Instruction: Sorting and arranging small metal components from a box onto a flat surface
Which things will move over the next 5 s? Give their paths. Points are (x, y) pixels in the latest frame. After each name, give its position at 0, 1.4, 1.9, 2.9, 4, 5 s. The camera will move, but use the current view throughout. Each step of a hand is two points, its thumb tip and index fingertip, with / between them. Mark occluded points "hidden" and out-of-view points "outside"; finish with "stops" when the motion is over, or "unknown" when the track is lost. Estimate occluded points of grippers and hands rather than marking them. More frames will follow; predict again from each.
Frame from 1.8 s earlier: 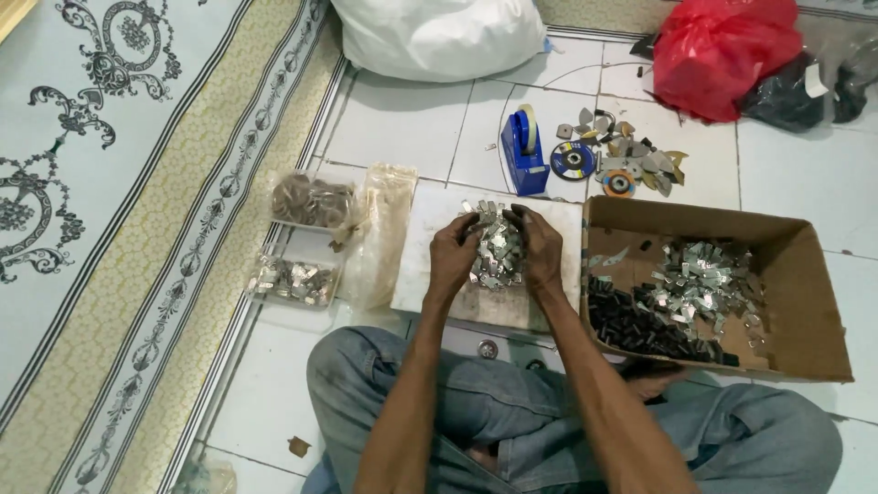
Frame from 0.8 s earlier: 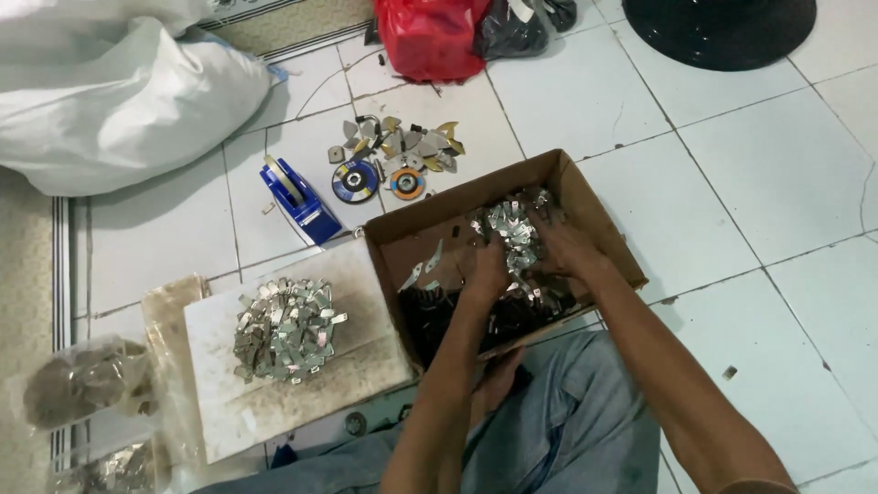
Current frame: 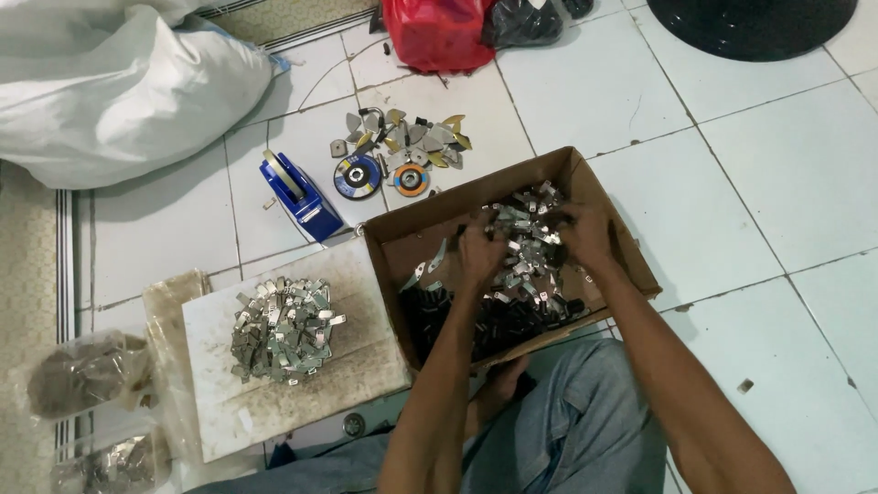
handful of shiny metal clips: (528, 233) (300, 353) hidden hidden hidden hidden
left hand: (502, 232)/(501, 213) (299, 364)/(280, 340) (249, 421)/(215, 414) (294, 382)/(249, 378) (204, 399)/(199, 388) (178, 402)/(158, 401)
right hand: (560, 226)/(551, 210) (305, 356)/(299, 337) (303, 385)/(299, 336) (303, 387)/(322, 322) (330, 359)/(342, 309) (333, 356)/(341, 307)

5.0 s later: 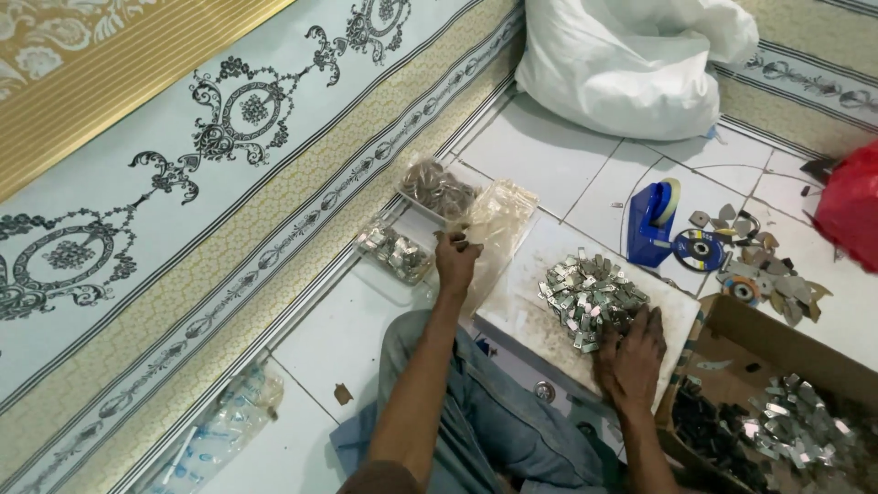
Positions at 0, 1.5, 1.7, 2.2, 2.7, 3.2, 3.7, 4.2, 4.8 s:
clear plastic bag: (464, 263) (568, 300) (578, 303) (553, 269) (530, 255) (512, 217) (528, 292) (535, 296) (545, 291)
left hand: (479, 248)/(466, 235) (491, 273)/(491, 269) (502, 278)/(496, 275) (490, 271)/(486, 272) (540, 285)/(541, 273) (522, 257)/(521, 247) (534, 273)/(531, 278) (545, 281)/(544, 282) (558, 273)/(559, 272)
right hand: (606, 329)/(648, 307) (644, 329)/(640, 321) (661, 325)/(657, 323) (640, 260)/(647, 249) (549, 275)/(548, 265) (525, 261)/(522, 250) (537, 298)/(545, 290) (599, 321)/(610, 301) (605, 319)/(601, 305)

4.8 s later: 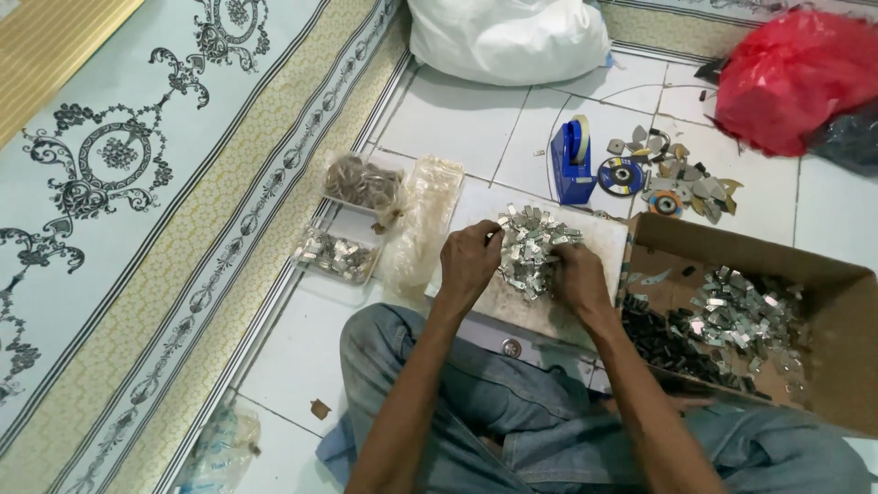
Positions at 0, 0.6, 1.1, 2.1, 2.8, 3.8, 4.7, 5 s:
clear plastic bag: (491, 254) (492, 250) (492, 252) (504, 253) (500, 250) (476, 250) (479, 239) (481, 233)
left hand: (498, 234)/(500, 232) (503, 234)/(505, 232) (505, 234)/(507, 232) (508, 239)/(507, 237) (505, 234)/(504, 234) (518, 238)/(518, 238) (482, 216)/(483, 218) (481, 207)/(480, 209)
right hand: (557, 264)/(551, 252) (517, 235)/(525, 225) (522, 255)/(508, 236) (555, 278)/(575, 265) (580, 280)/(573, 266) (525, 256)/(519, 238) (512, 236)/(497, 238) (509, 236)/(496, 233)

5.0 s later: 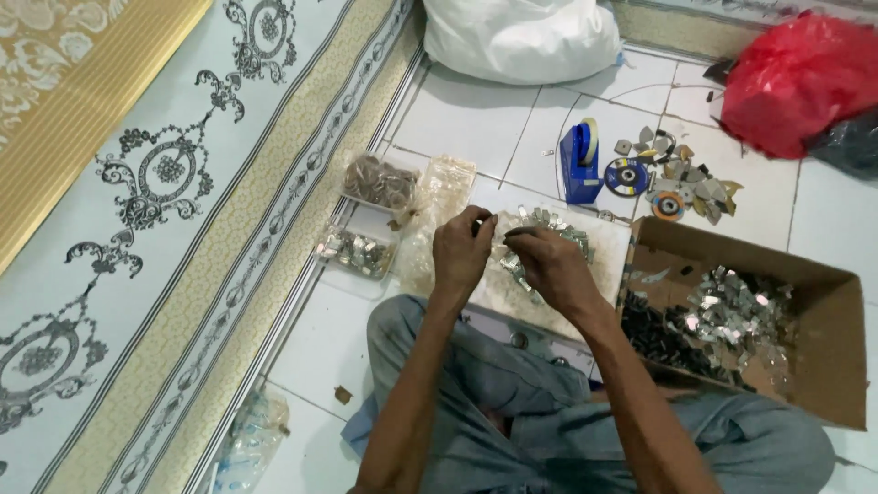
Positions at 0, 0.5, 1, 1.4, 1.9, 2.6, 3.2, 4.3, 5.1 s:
clear plastic bag: (491, 244) (508, 249) (501, 254) (509, 253) (512, 251) (509, 250) (483, 263) (508, 251) (500, 247)
left hand: (491, 220)/(490, 222) (503, 236)/(501, 239) (499, 236)/(496, 240) (510, 236)/(510, 238) (515, 236)/(516, 236) (517, 233)/(515, 234) (529, 227)/(535, 230) (509, 228)/(511, 229) (502, 230)/(504, 232)
right hand: (517, 247)/(505, 245) (544, 252)/(539, 234) (533, 280)/(551, 246) (562, 277)/(554, 263) (579, 264)/(582, 255) (589, 244)/(597, 240) (544, 238)/(544, 224) (558, 290)/(567, 275) (564, 278)/(562, 261)

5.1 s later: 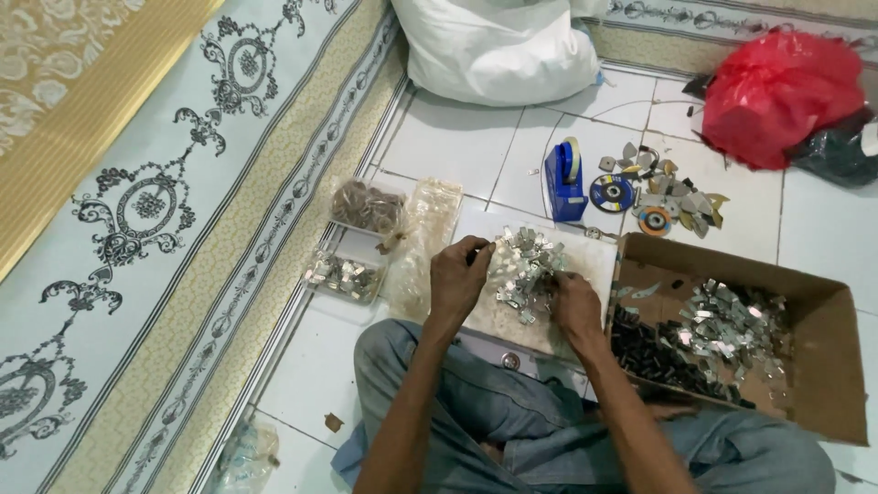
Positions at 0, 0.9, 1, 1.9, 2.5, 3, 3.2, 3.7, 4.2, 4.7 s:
clear plastic bag: (488, 266) (474, 282) (476, 281) (480, 285) (480, 267) (490, 266) (494, 267) (501, 271) (472, 278) (500, 271)
left hand: (490, 249)/(492, 251) (517, 248)/(519, 250) (521, 248)/(523, 250) (530, 255)/(534, 256) (484, 244)/(484, 245) (489, 244)/(490, 246) (494, 245)/(495, 247) (511, 251)/(511, 253) (512, 251)/(514, 253) (506, 246)/(508, 247)
right hand: (556, 293)/(554, 276) (580, 265)/(585, 256) (579, 262)/(585, 252) (544, 280)/(536, 264) (537, 289)/(530, 253) (527, 295)/(525, 283) (544, 282)/(538, 276) (576, 271)/(578, 280) (522, 251)/(524, 248) (545, 250)/(544, 241)

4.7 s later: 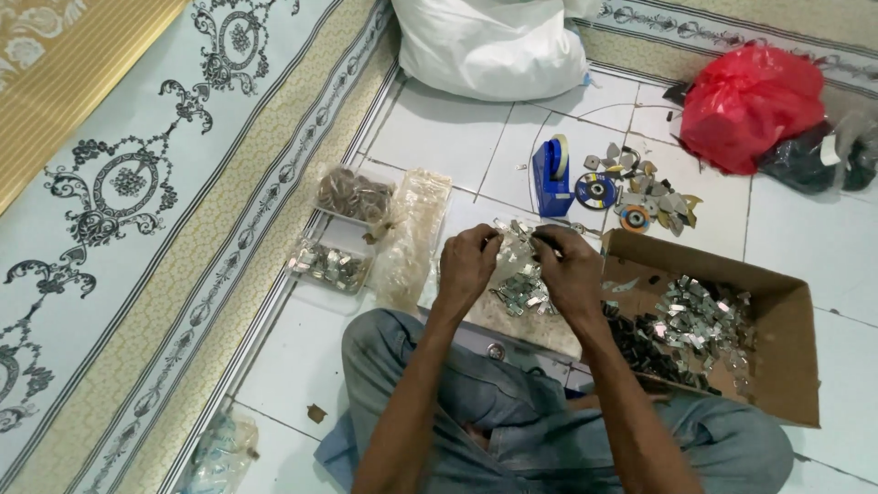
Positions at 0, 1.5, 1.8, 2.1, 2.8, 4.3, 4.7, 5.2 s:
clear plastic bag: (491, 263) (491, 267) (473, 270) (467, 274) (480, 260) (492, 267) (494, 264) (478, 274)
left hand: (498, 239)/(499, 240) (507, 245)/(506, 244) (510, 247)/(513, 248) (512, 249)/(514, 249) (480, 239)/(480, 241) (500, 246)/(499, 249) (500, 247)/(499, 250) (525, 249)/(526, 251)
right hand: (536, 243)/(535, 235) (573, 271)/(578, 262) (519, 260)/(526, 248) (519, 249)/(514, 241) (551, 253)/(545, 240) (556, 264)/(559, 247) (561, 257)/(567, 244) (564, 261)/(563, 256)

